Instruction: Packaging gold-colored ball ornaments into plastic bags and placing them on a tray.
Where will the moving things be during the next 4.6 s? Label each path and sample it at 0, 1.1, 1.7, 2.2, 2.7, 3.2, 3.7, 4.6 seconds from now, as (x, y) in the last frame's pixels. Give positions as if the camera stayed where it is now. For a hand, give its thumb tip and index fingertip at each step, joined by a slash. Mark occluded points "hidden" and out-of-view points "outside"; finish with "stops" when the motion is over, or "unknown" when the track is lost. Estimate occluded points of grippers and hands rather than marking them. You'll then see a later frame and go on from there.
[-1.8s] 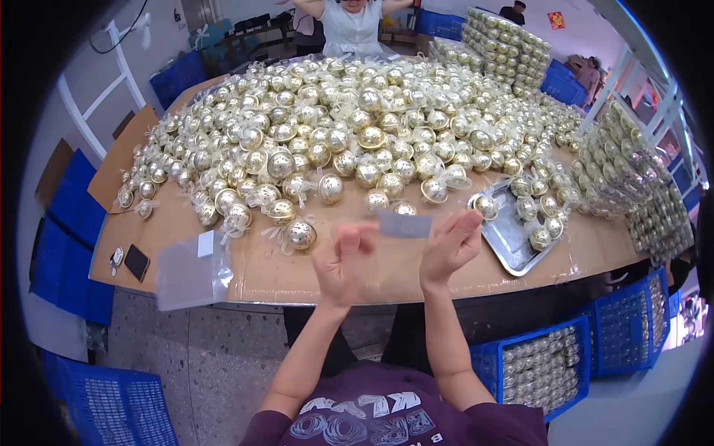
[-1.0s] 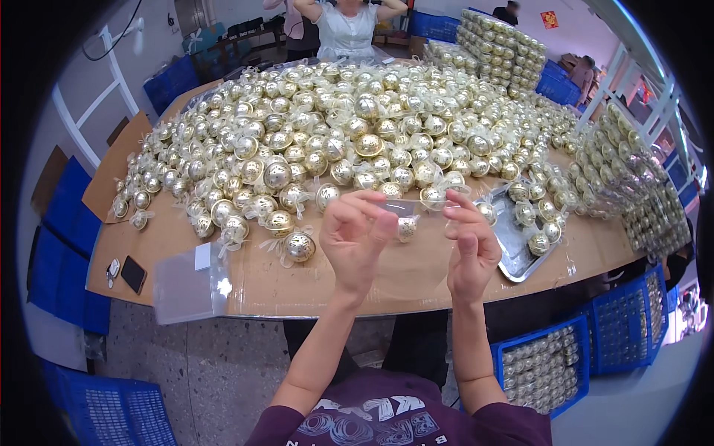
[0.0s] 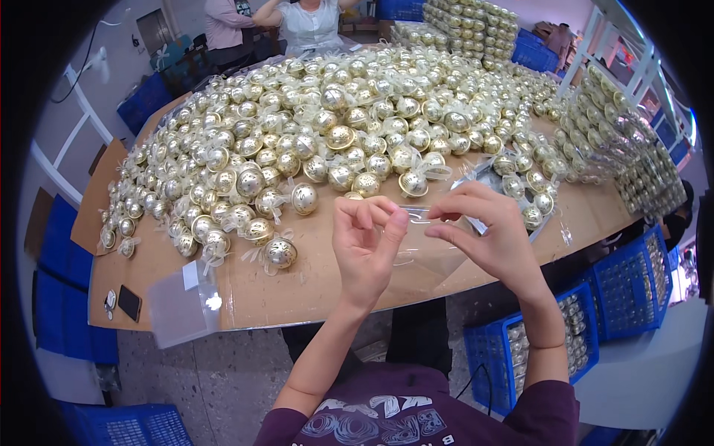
clear plastic box: (415, 236) (422, 242) (409, 261) (372, 252) (331, 290) (368, 286) (389, 288) (385, 289)
gold ball ornament: (414, 183) (414, 183) (414, 183) (414, 183) (414, 180) (449, 265) (339, 280) (323, 271)
gold ball ornament: (433, 163) (433, 163) (433, 163) (433, 163) (433, 163) (433, 163) (433, 163) (468, 246)
left hand: (401, 215)/(367, 220) (406, 239)/(399, 211) (377, 244)/(381, 234) (293, 294)/(277, 252) (281, 306)/(264, 282) (336, 326)/(328, 283) (367, 338)/(369, 308) (361, 330)/(362, 300)
right hand: (430, 236)/(433, 212) (438, 231)/(441, 207) (407, 295)/(415, 257) (423, 271)/(427, 224) (407, 196)/(422, 167) (444, 289)/(449, 251) (368, 297)/(361, 264) (456, 263)/(473, 230)

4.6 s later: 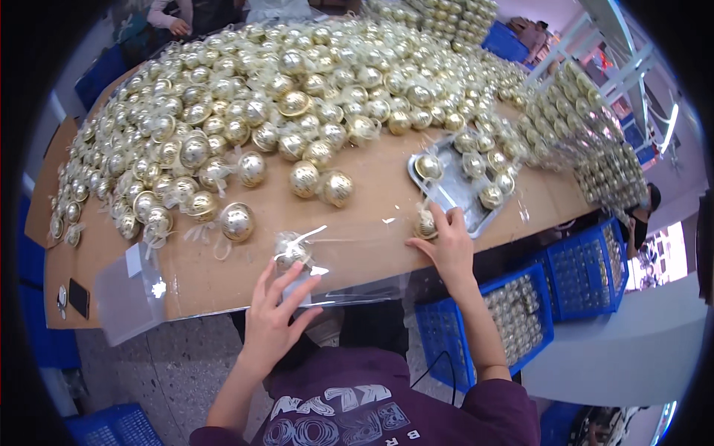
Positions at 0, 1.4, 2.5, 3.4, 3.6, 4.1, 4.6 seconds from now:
clear plastic box: (340, 268) (352, 271) (319, 256) (328, 251) stops
gold ball ornament: (428, 224) (317, 291) (281, 276) hidden hidden hidden hidden
gold ball ornament: (336, 187) (336, 187) (404, 195) (314, 238) stops
gold ball ornament: (305, 178) (305, 178) (305, 178) (305, 178) (332, 183) (408, 198) (392, 250)
left hand: (316, 313)/(317, 280) (313, 315)/(317, 281) (309, 304)/(307, 276) (308, 271)/(322, 242) (310, 270)/(322, 241) (305, 271)/(318, 244) (303, 267)/(316, 241)
right hand: (414, 240)/(434, 208) (333, 302)/(318, 271) (399, 219)/(408, 182) (382, 183)/(381, 182) (295, 192)/(328, 171) (401, 223)/(414, 177) (400, 274)/(392, 234)

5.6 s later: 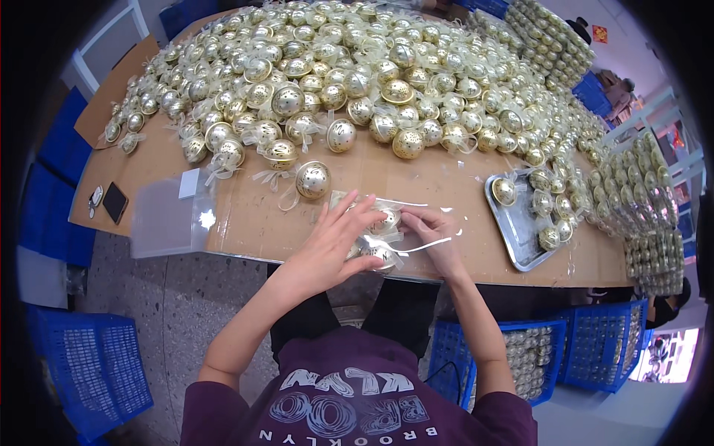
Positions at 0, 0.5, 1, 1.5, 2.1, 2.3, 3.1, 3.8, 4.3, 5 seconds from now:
gold ball ornament: (503, 191) (503, 191) (503, 191) (508, 190) (483, 228) (483, 233) (424, 224) stops
gold ball ornament: (542, 203) (542, 203) (542, 203) (542, 203) (542, 203) (542, 203) (542, 203) (542, 203) (537, 194) (417, 265)
left hand: (378, 262)/(383, 214) (382, 278)/(385, 214) (384, 278)/(388, 219) (398, 254)/(399, 216) unknown
right hand: (405, 216)/(398, 210) (402, 234)/(407, 217) (401, 252)/(397, 238) (504, 206)/(520, 187) (467, 248)/(490, 214) (471, 253)/(488, 217) (418, 256)/(428, 221) (432, 249)/(445, 224) (527, 204)/(543, 189) (431, 267)/(427, 250)

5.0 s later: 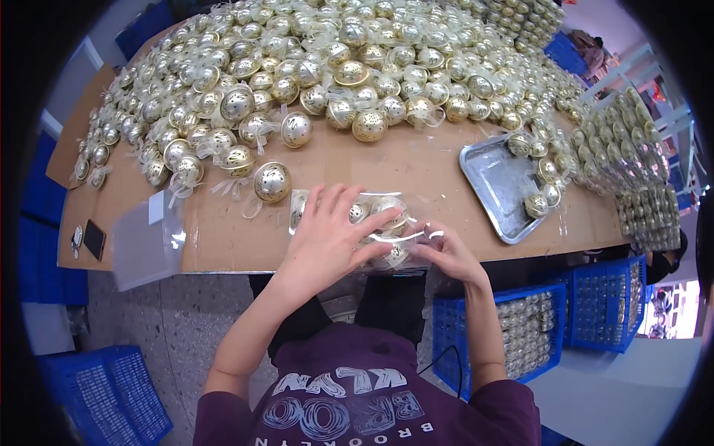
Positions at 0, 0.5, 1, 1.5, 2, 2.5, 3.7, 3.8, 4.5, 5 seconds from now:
clear plastic box: (363, 231) (399, 209) (382, 220) (380, 233) (395, 238) (397, 232) (401, 235) (401, 237) (430, 212) (579, 133)
gold ball ornament: (388, 212) (379, 176) (372, 202) hidden hidden hidden hidden hidden hidden hidden
gold ball ornament: (393, 253) (413, 216) (410, 206) hidden hidden hidden hidden hidden hidden hidden
left hand: (383, 248)/(395, 208) (429, 243)/(353, 153) (372, 202)/(350, 190) (374, 208)/(336, 194) (382, 220)/(340, 203) (380, 214)/(334, 200) (399, 221)/(392, 178) (399, 221)/(393, 179) (404, 215)/(406, 198) (242, 212)/(214, 180)
right hand: (410, 252)/(404, 233) (430, 251)/(469, 192) (443, 195)/(438, 192) (414, 217)/(420, 196) (424, 210)/(430, 202) (417, 226)/(418, 208) (429, 211)/(428, 208) (431, 211)/(429, 208) (402, 264)/(490, 209) (576, 152)/(591, 144)

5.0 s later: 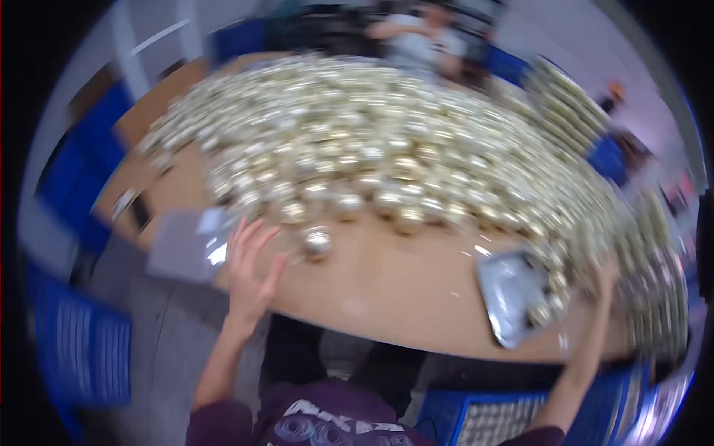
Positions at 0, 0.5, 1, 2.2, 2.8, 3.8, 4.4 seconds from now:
clear plastic box: (597, 245) (585, 254) stops
clear plastic box: (190, 243) (216, 280) (307, 297) (352, 344) (376, 276) (406, 253) (399, 285)
left hand: (288, 262)/(275, 227) (225, 323)/(231, 316) (315, 357)/(317, 348) (354, 361)/(365, 324) (338, 251)/(341, 251) (382, 256)/(376, 220) (394, 281)/(370, 272)
right hand: (591, 264)/(606, 256) (411, 302)/(392, 296) (358, 309)/(352, 282) (363, 343)/(391, 339) (420, 290)/(416, 284) (413, 274)/(470, 237) (456, 304)/(445, 294)

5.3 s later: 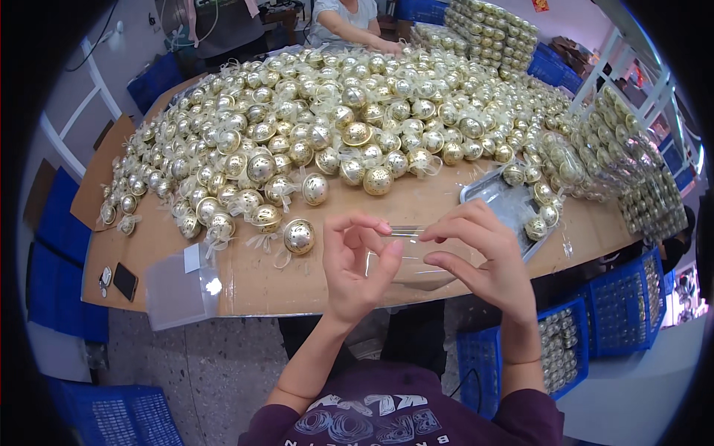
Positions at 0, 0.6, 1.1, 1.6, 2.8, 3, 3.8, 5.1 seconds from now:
clear plastic box: (411, 256) (412, 259) (416, 260) (404, 273) (348, 277) (358, 281) (389, 288) (391, 289)
gold ball ornament: (514, 175) (514, 175) (514, 175) (514, 175) (459, 212) (457, 238) (342, 272) (356, 269)
left hand: (399, 250)/(368, 219) (406, 248)/(367, 211) (397, 250)/(385, 204) (404, 297)/(406, 262) (293, 279)/(278, 252) (311, 285)/(299, 253) (357, 330)/(360, 284) (361, 328)/(366, 285)
right hand: (435, 256)/(435, 236) (432, 258)/(436, 243) (432, 242)/(433, 236) (423, 306)/(421, 282) (441, 226)/(459, 193) (442, 254)/(460, 221) (361, 290)/(354, 258) (375, 283)/(373, 258)

